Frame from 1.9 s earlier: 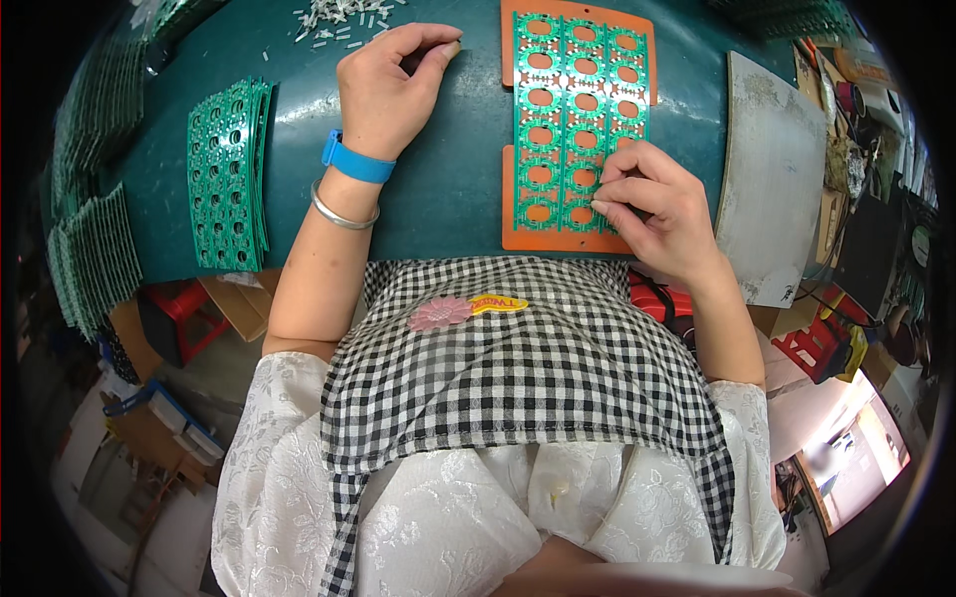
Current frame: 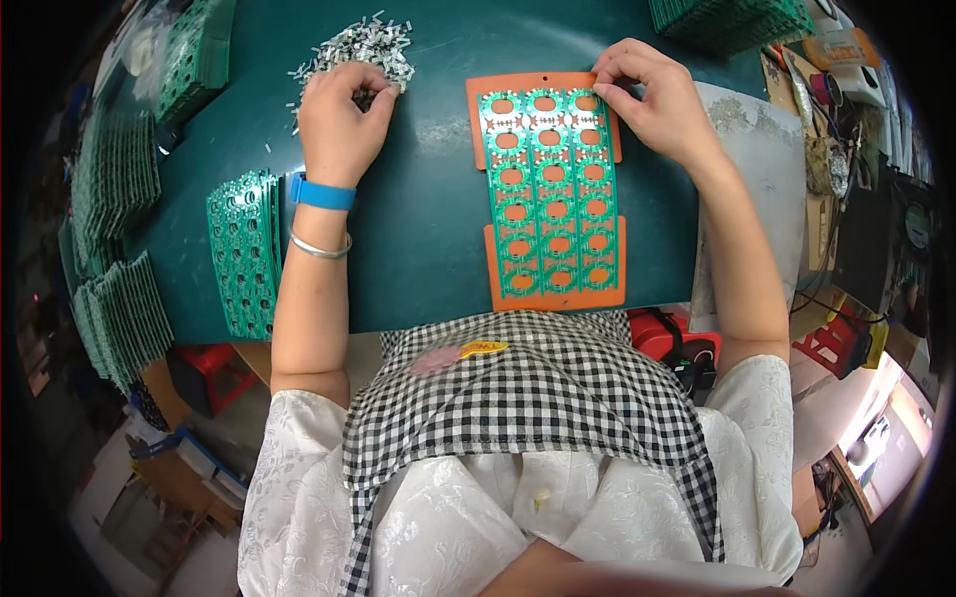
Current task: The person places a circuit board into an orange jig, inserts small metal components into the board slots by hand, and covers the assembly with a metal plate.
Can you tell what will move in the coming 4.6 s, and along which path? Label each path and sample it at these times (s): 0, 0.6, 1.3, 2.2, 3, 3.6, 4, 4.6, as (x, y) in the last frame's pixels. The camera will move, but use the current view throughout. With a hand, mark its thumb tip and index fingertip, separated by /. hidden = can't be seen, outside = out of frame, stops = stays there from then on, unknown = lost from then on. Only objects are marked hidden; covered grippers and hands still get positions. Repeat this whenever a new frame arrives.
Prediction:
small metal component: hidden (457, 127) (534, 145) (597, 120) (596, 116) (588, 121) hidden hidden
small metal component: hidden hidden hidden hidden hidden hidden (521, 148) (548, 176)
left hand: (393, 88)/(381, 86) (447, 117)/(441, 118) (517, 151)/(517, 114) (416, 96)/(408, 98) (440, 117)/(450, 106) (431, 131)/(429, 132) (504, 137)/(517, 140) (537, 168)/(556, 177)
right hand: (605, 85)/(611, 82) (602, 85)/(603, 79) (563, 132)/(571, 118) (612, 126)/(618, 121) (610, 119)/(614, 110) (601, 120)/(604, 111) (562, 154)/(563, 136) (562, 186)/(564, 168)

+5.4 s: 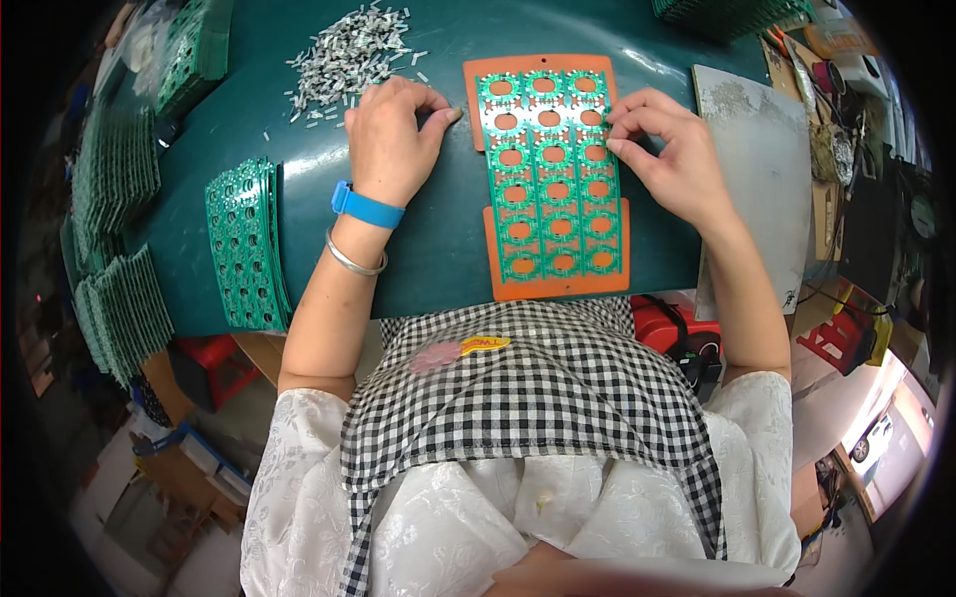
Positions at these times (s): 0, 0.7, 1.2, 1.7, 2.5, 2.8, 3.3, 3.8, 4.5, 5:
small metal component: hidden (463, 112) (544, 158) (612, 158) (605, 163) (603, 165) hidden hidden hidden hidden
small metal component: hidden hidden hidden hidden (436, 86) (456, 107) (547, 164) (597, 181) (611, 198) (599, 207)
left hand: (450, 113)/(439, 110) (449, 109)/(439, 105) (536, 163)/(538, 120) (432, 84)/(420, 81) (427, 88)/(429, 79) (442, 101)/(441, 93) (528, 164)/(530, 140) (489, 145)/(490, 138) (401, 102)/(389, 101) (422, 105)/(411, 102)
right hand: (617, 141)/(622, 132) (609, 140)/(613, 131) (559, 168)/(563, 147) (622, 169)/(628, 161) unknown

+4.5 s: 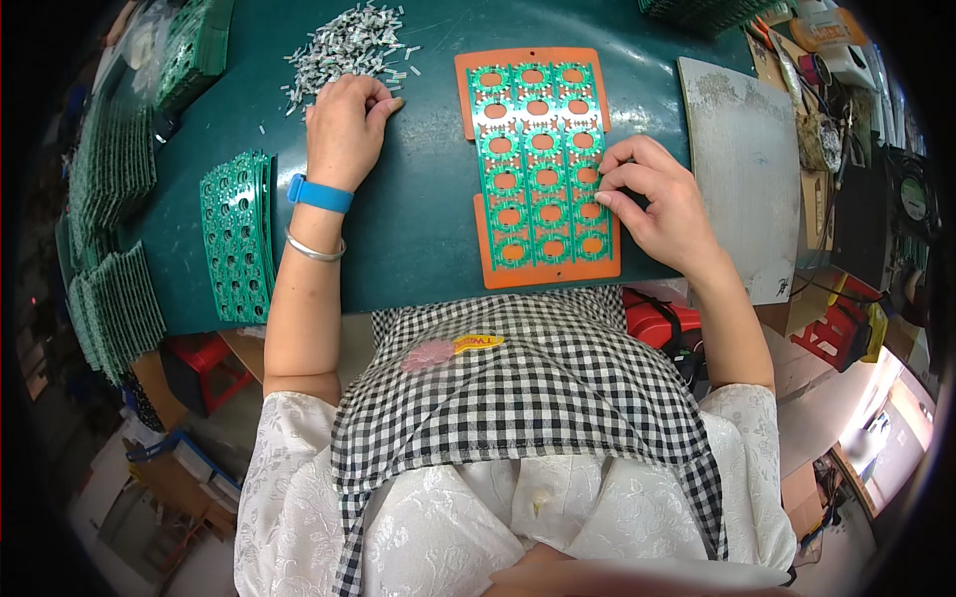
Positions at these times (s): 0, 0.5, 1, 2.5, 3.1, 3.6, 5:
orange jig: (542, 161) (542, 161) (542, 161) (542, 161) (542, 161) (552, 168) (493, 148)
green circuit board panel: (544, 160) (544, 160) (544, 160) (544, 160) (544, 160) (554, 167) (491, 147)
small metal component: hidden (419, 98) (546, 173) (600, 222) hidden hidden hidden
left hand: (392, 100)/(380, 98) (412, 100)/(402, 97) (529, 177)/(527, 150) (396, 86)/(401, 73) (490, 192)/(502, 186) (542, 312)/(551, 311) (495, 155)/(485, 90)
right hand: (608, 194)/(615, 186) (599, 204)/(602, 194) (558, 187)/(567, 164) (609, 230)/(616, 224) (604, 214)/(606, 202) (584, 42)/(596, 59) (521, 155)/(521, 134)

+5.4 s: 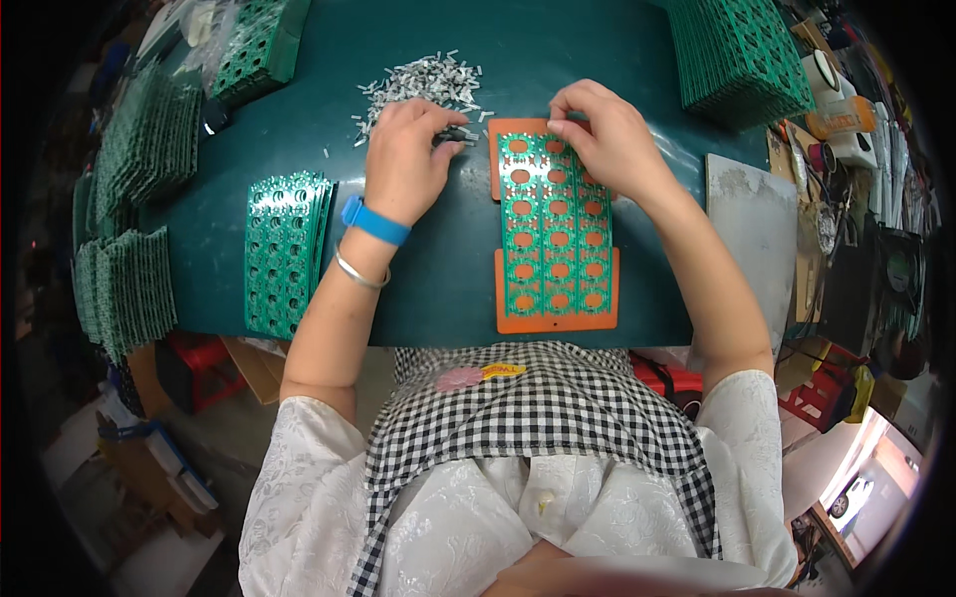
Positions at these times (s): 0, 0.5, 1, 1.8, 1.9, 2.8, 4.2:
small metal component: (550, 119) (552, 142) (545, 151) (549, 146) (550, 147) hidden hidden
small metal component: hidden hidden hidden (488, 159) (490, 158) (514, 172) (550, 171)
left hand: (459, 144)/(466, 120) (485, 145)/(483, 137) (480, 145)/(480, 140) (477, 159)/(488, 156) (479, 160)/(491, 156) (501, 164)/(501, 149) (501, 176)/(494, 164)
right hand: (555, 127)/(559, 120) (560, 145)/(567, 142) (557, 153)/(564, 150) (556, 149)/(562, 142) (558, 148)/(563, 143) (547, 165)/(551, 153) (559, 173)/(566, 169)

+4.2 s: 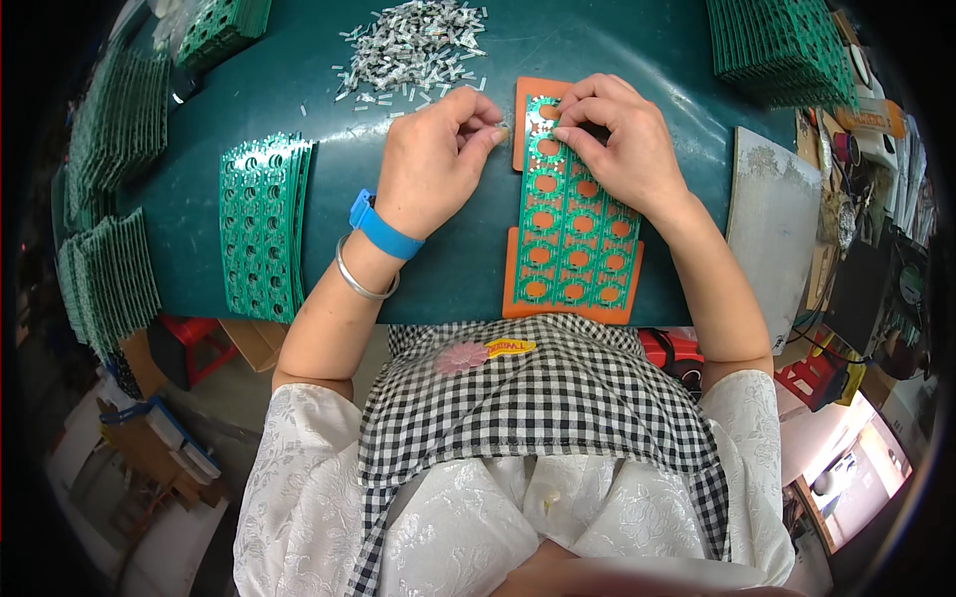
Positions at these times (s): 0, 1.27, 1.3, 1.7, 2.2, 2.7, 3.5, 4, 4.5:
small metal component: (503, 128) (552, 156) (551, 156) (553, 156) hidden hidden hidden hidden hidden
small metal component: hidden hidden hidden (503, 104) (503, 118) (488, 146) (492, 137) (502, 153) (531, 216)
left hand: (500, 131)/(491, 118) (478, 93)/(470, 93) (477, 94)/(469, 93) (479, 101)/(479, 92) (492, 119)/(495, 110) (480, 148)/(482, 138) (483, 141)/(477, 130) (485, 153)/(499, 130) (525, 196)/(528, 170)
right hand: (566, 130)/(574, 126) (564, 160)/(563, 150) (564, 160)/(563, 150) (563, 162)/(564, 150) (562, 165)/(566, 150) (564, 162)/(566, 148) (556, 161)/(558, 143) (553, 169)/(552, 151) (548, 217)/(550, 204)

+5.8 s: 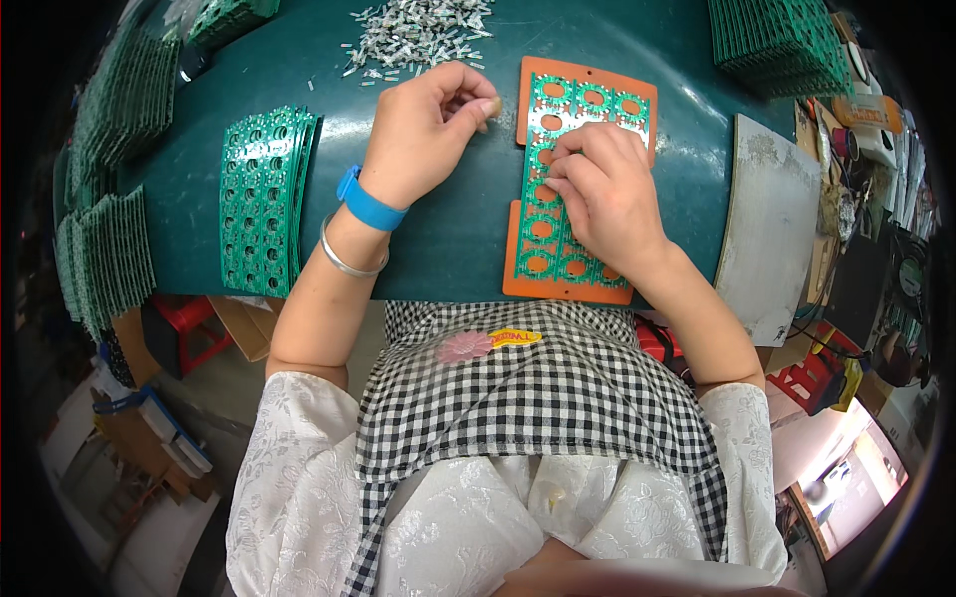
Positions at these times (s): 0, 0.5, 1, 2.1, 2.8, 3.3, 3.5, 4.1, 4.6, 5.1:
small metal component: (497, 107) (516, 135) (557, 167) (547, 209) hidden hidden hidden hidden hidden hidden
small metal component: hidden hidden hidden hidden (544, 177) (556, 225) (560, 232) (546, 243) hidden hidden
small metal component: hidden hidden hidden hidden hidden hidden hidden (458, 83) (491, 100) (495, 110)
left hand: (490, 103)/(491, 93) (507, 130)/(509, 113) (531, 159)/(535, 146) (476, 92)/(468, 85) (536, 176)/(534, 148) (436, 75)/(427, 71) (443, 73)/(432, 70) (454, 82)/(450, 71) (481, 99)/(487, 78) (487, 110)/(491, 89)
right hand: (560, 181)/(563, 169) (558, 190)/(559, 173) (573, 171)/(581, 161) (560, 215)/(561, 206) (557, 187)/(566, 174) (566, 228)/(578, 225) (572, 235)/(581, 235) (556, 246)/(563, 241) (553, 250)/(558, 245) (560, 248)/(567, 243)

